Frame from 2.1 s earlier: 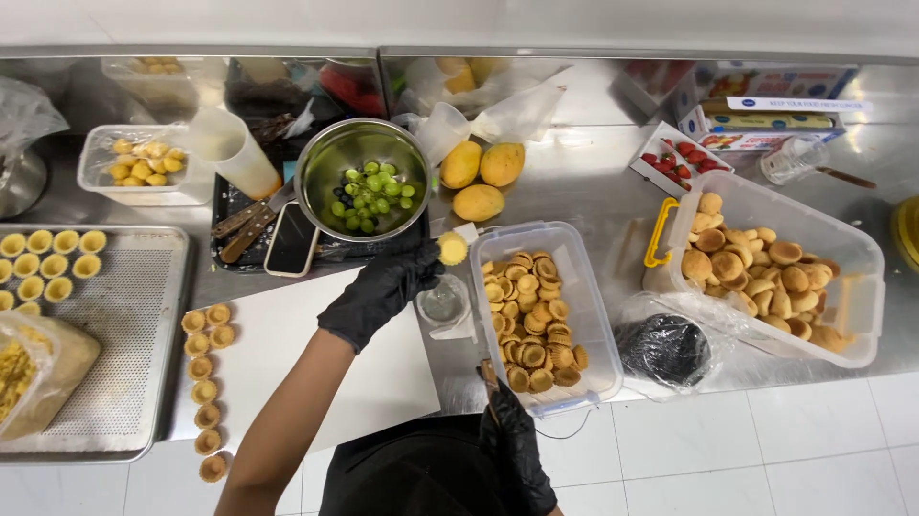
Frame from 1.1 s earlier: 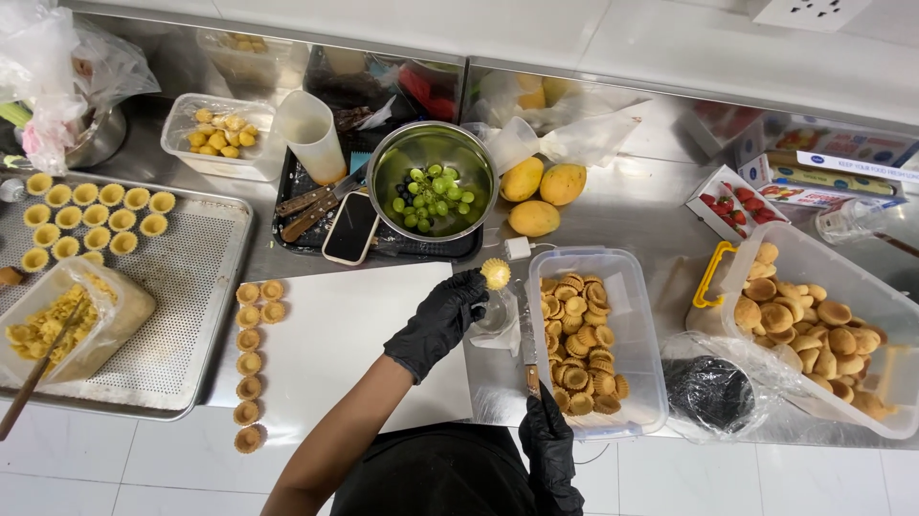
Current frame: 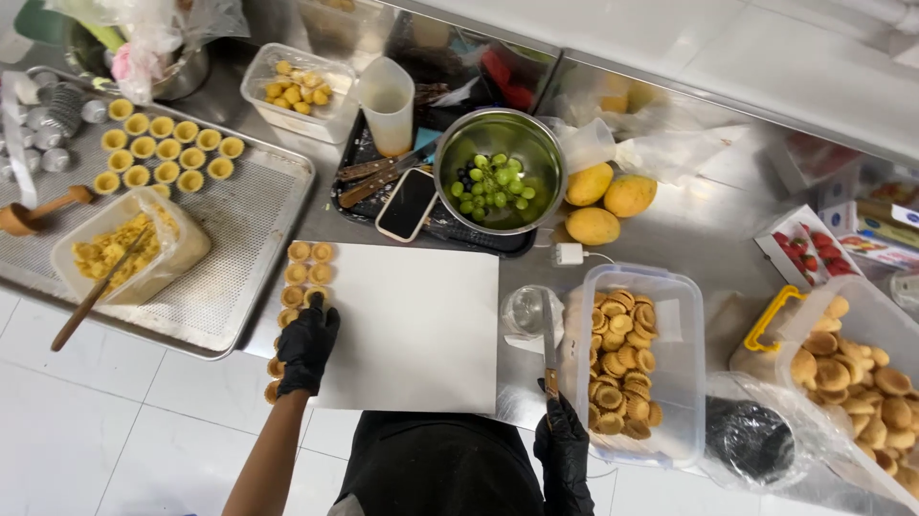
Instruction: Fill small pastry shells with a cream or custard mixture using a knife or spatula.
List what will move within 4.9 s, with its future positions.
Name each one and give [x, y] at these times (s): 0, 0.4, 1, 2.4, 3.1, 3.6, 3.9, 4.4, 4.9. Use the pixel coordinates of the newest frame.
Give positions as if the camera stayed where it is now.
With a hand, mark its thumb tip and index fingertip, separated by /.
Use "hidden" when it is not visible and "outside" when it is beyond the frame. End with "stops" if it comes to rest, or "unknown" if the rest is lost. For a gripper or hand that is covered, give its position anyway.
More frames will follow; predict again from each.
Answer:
wooden-handled spatula knife: [550, 351] [517, 364] [520, 397] [584, 376] [542, 346] [578, 364] [545, 349] [533, 350] [592, 387]
small pastry shell: hidden hidden hidden [564, 269] [535, 278] [470, 307] [314, 315] [313, 314] [316, 324]
left hand: [331, 311]/[314, 302] [497, 311]/[502, 293] [583, 351]/[581, 346] [543, 269]/[551, 263] [511, 276]/[520, 274] [457, 317]/[456, 303] [328, 332]/[322, 317] [323, 332]/[314, 316] [538, 350]/[558, 336]
right hand: [553, 406]/[549, 397] [525, 421]/[521, 404] [526, 434]/[528, 412] [568, 422]/[597, 394] [553, 430]/[573, 394] [600, 425]/[571, 403] [572, 408]/[542, 386] [561, 405]/[537, 388] [585, 446]/[567, 422]

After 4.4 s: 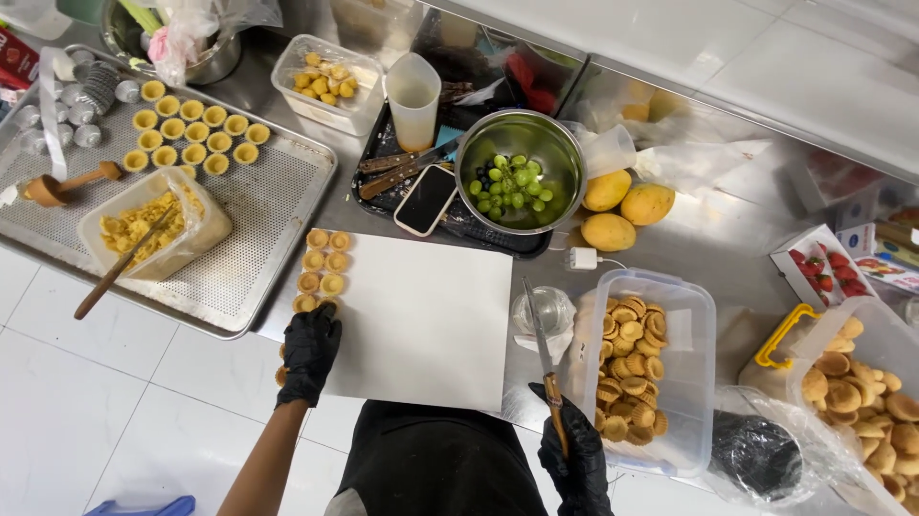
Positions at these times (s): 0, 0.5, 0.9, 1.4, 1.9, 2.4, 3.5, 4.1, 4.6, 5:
wooden-handled spatula knife: [544, 355] [601, 397] [731, 470] [714, 445] [684, 422] [592, 383] [561, 372] [551, 367] [553, 360] [543, 353]
small pastry shell: hidden hidden hidden hidden hidden [528, 275] [542, 311] [553, 316] [556, 317] [333, 326]
left hand: [335, 323]/[328, 306] [550, 355]/[571, 342] [584, 355]/[581, 348] [592, 370]/[588, 356] [611, 390]/[616, 381] [513, 278]/[519, 268] [517, 310]/[523, 310] [535, 314]/[540, 314] [531, 325]/[535, 318] [345, 345]/[343, 327]
right hand: [569, 412]/[545, 393] [592, 455]/[574, 430] outside/[687, 476] [705, 500]/[678, 460] [674, 477]/[655, 446] [594, 442]/[609, 414] [564, 427]/[563, 408] [546, 424]/[555, 401] [540, 412]/[549, 393] [541, 400]/[539, 383]

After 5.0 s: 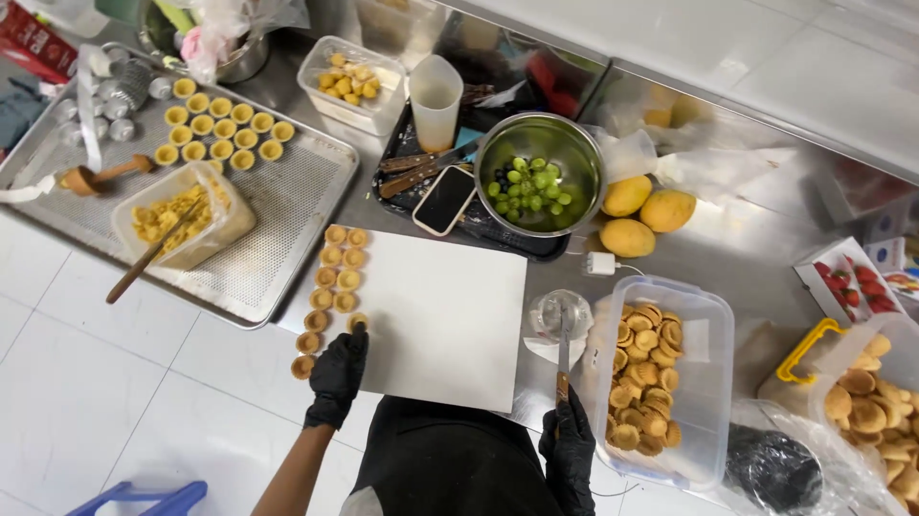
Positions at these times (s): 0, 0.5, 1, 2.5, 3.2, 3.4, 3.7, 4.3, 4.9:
wooden-handled spatula knife: [563, 358] [560, 358] [548, 367] [581, 369] [587, 371] [581, 363] [583, 354] [505, 345] [519, 348]
small pastry shell: [358, 322] [338, 324] stops
small pastry shell: hidden hidden hidden [570, 295] [576, 299] [572, 298] [550, 299] [346, 351] [329, 348]
left hand: [367, 342]/[365, 325] [347, 341]/[342, 339] [425, 316]/[419, 297] [554, 298]/[565, 301] [554, 300]/[564, 302] [551, 299]/[560, 300] [531, 300]/[540, 300] [362, 369]/[362, 357] [345, 362]/[335, 352]
right hand: [560, 404]/[558, 388] [559, 405]/[561, 390] [546, 423]/[551, 398] [593, 431]/[581, 411] [605, 445]/[608, 419] [594, 434]/[598, 416] [589, 424]/[605, 399] [542, 392]/[526, 380] [550, 397]/[532, 387]

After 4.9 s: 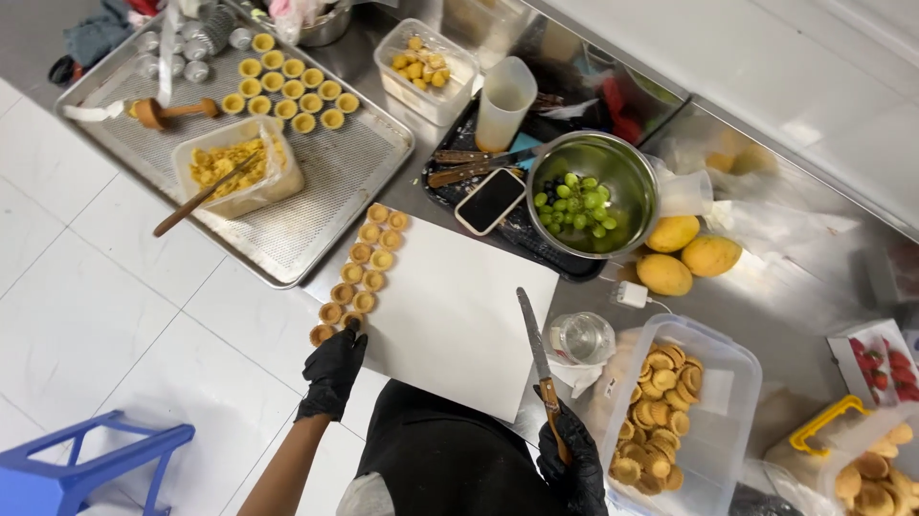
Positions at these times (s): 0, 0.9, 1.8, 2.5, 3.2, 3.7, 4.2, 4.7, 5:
wooden-handled spatula knife: [541, 364] outside [581, 350] [617, 408] [609, 408] [607, 393] [589, 383] stops
small pastry shell: hidden hidden [522, 302] [584, 334] [615, 347] [580, 365] [360, 346] [343, 346] [339, 345]
left hand: [364, 338]/[355, 326] [654, 421]/[655, 418] [504, 309]/[514, 307] [566, 336]/[570, 336] [594, 345]/[596, 349] [561, 370]/[565, 360] [364, 364]/[358, 369] [347, 360]/[342, 358] [354, 366]/[343, 357]
right hand: [565, 420]/[546, 405] outside [580, 376]/[578, 374] [623, 464]/[619, 443] [595, 462]/[611, 443] [594, 455]/[608, 437] [588, 442]/[600, 413] [593, 431]/[600, 410] [588, 438]/[599, 413]

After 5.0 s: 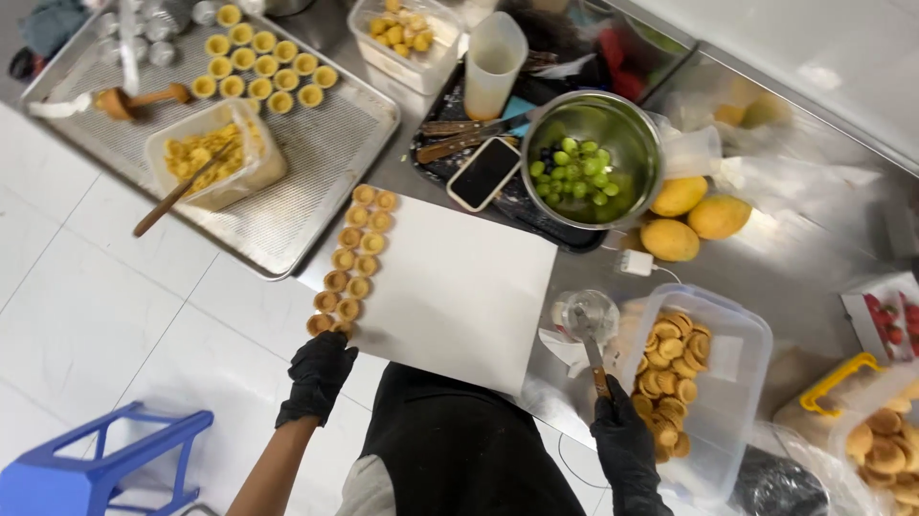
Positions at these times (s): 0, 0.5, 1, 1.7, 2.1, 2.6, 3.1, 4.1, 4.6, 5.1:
wooden-handled spatula knife: [595, 355] [600, 401] [606, 388] [628, 375] [629, 374] [630, 371] [620, 350] [612, 361] [679, 431] [719, 469]
small pastry shell: hidden hidden hidden [660, 260] [650, 303] [636, 298] [550, 270] [422, 200] stops
left hand: [359, 348]/[347, 339] [677, 355]/[680, 349] [689, 336]/[692, 325] [631, 268]/[641, 255] [624, 299]/[630, 300] [609, 292]/[614, 297] [513, 270]/[520, 269] [436, 218]/[422, 198] [699, 326]/[710, 322] [670, 349]/[671, 345]
right hand: [600, 407]/[610, 382] [584, 426]/[615, 402] [588, 429]/[615, 401] [618, 437]/[631, 420] [627, 445]/[631, 425] [612, 436]/[640, 417] [607, 414]/[616, 404] [604, 424]/[611, 411] [666, 498]/[648, 469] outside/[684, 491]

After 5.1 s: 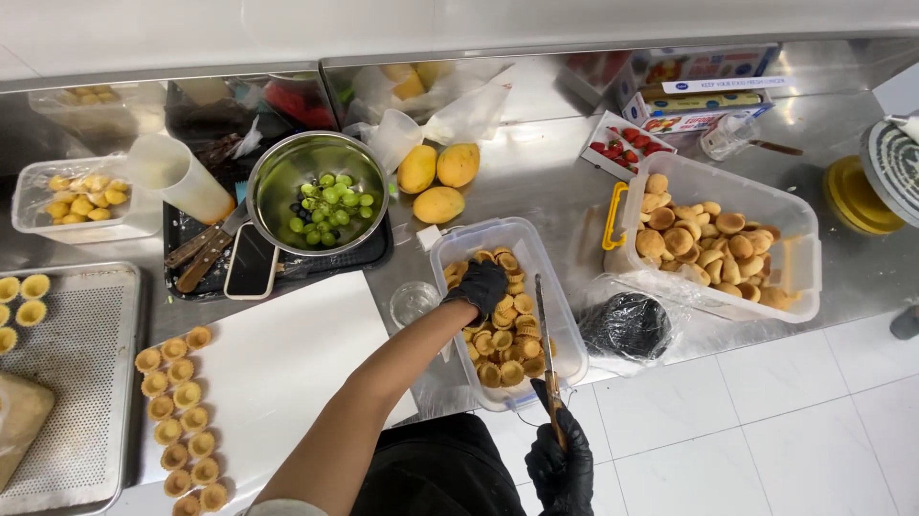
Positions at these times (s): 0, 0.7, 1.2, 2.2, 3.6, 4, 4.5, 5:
wooden-handled spatula knife: [547, 355] [501, 346] [440, 345] [423, 350] [405, 362] [411, 362] [492, 343] [570, 353]
small pastry shell: hidden [416, 273] [366, 287] [354, 298] [232, 321] [231, 322] [225, 329] [225, 329]
left hand: [495, 289]/[495, 284] [411, 269]/[423, 262] [364, 305]/[371, 283] [342, 307]/[355, 298] [247, 341]/[237, 326] [254, 335]/[233, 323] [398, 295]/[404, 274] [489, 308]/[488, 307]
right hand: [564, 415]/[542, 391] [532, 402]/[512, 383] [466, 408]/[474, 372] [464, 402]/[451, 403] [441, 414]/[443, 385] [445, 415]/[446, 391] [511, 410]/[497, 395] [582, 412]/[554, 392]

